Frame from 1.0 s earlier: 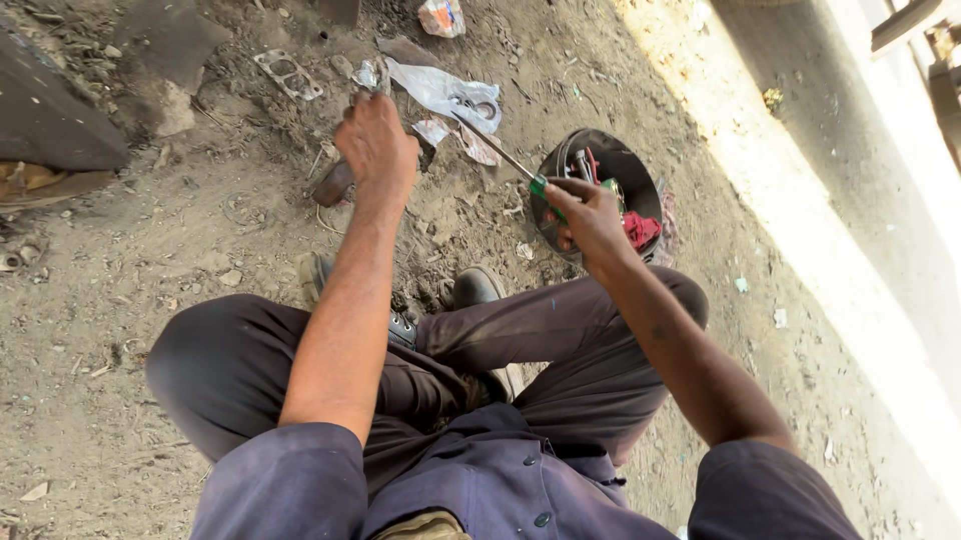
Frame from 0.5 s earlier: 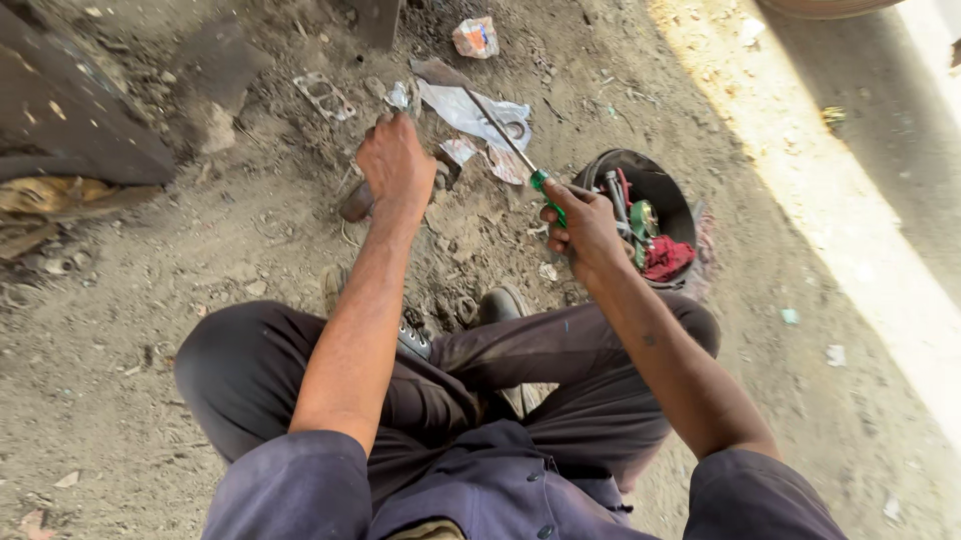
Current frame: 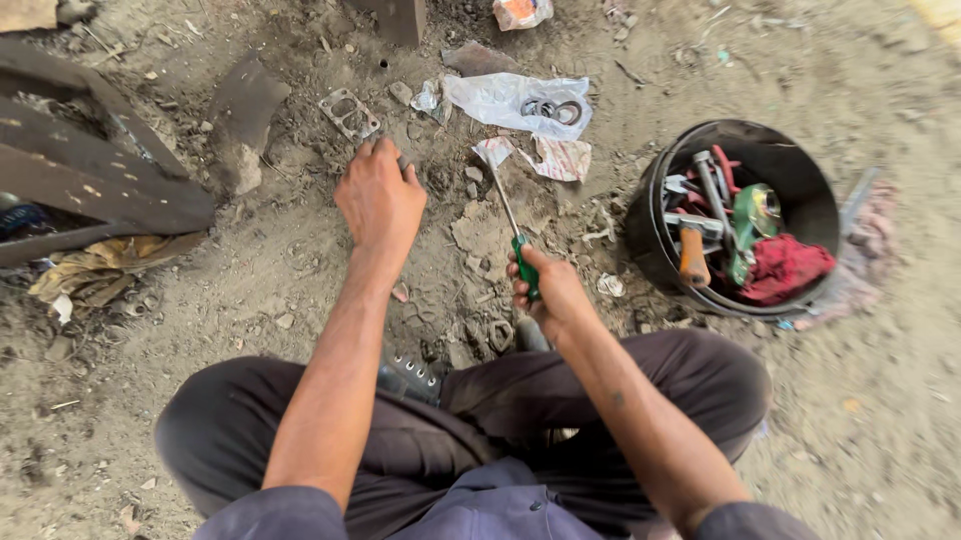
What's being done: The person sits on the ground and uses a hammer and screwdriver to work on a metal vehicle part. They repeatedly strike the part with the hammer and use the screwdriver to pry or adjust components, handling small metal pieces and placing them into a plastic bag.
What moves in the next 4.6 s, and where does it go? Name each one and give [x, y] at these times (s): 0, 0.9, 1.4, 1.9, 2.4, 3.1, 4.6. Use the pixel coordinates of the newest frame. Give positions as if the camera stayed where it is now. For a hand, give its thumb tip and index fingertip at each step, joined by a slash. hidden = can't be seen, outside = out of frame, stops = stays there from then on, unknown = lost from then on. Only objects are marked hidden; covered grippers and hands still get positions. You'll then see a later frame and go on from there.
green-handled screwdriver: [514, 228] [527, 227] [531, 225] [539, 219] [535, 249] [518, 248] [518, 246]
rusty metal slack adjuster lever: [375, 220] [401, 203] [434, 213] [444, 225] [432, 236] [431, 239] [433, 245]
left hand: [408, 170]/[394, 163] [411, 197]/[398, 204] [431, 192]/[422, 197] [405, 199]/[401, 199] [371, 210]/[356, 219] [363, 216]/[353, 233] [365, 222]/[351, 236]
right hand: [525, 244]/[514, 256] [533, 250]/[522, 265] [536, 250]/[527, 264] [544, 248]/[531, 263] [549, 268]/[554, 246] [535, 269]/[540, 248] [543, 263]/[544, 241]

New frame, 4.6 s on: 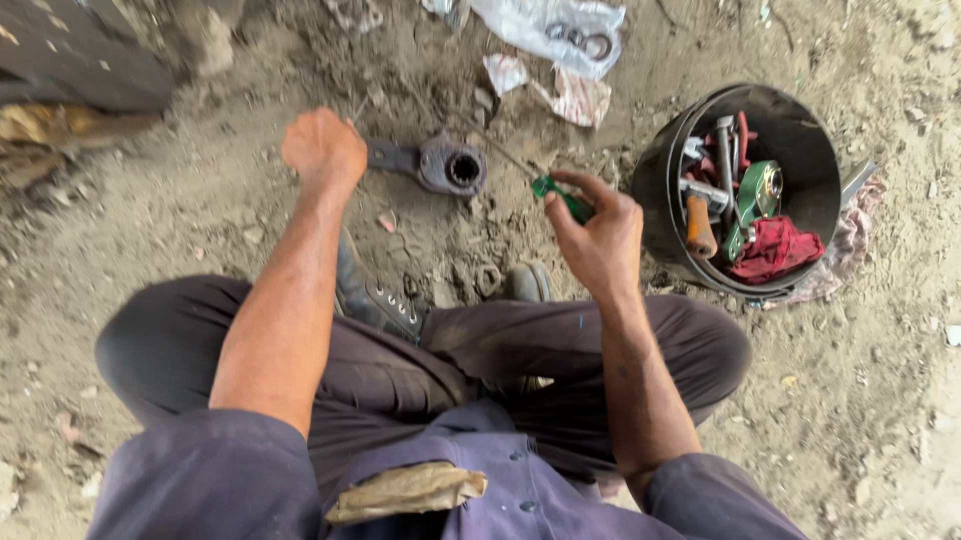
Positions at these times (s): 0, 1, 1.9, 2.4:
green-handled screwdriver: [529, 172] [526, 200] [542, 200] [536, 197]
left hand: [348, 123]/[331, 137] [350, 132]/[334, 144] [379, 104]/[358, 116] [401, 104]/[377, 88]
right hand: [553, 195]/[556, 171] [551, 208]/[552, 199] [570, 206]/[569, 197] [571, 213]/[570, 201]

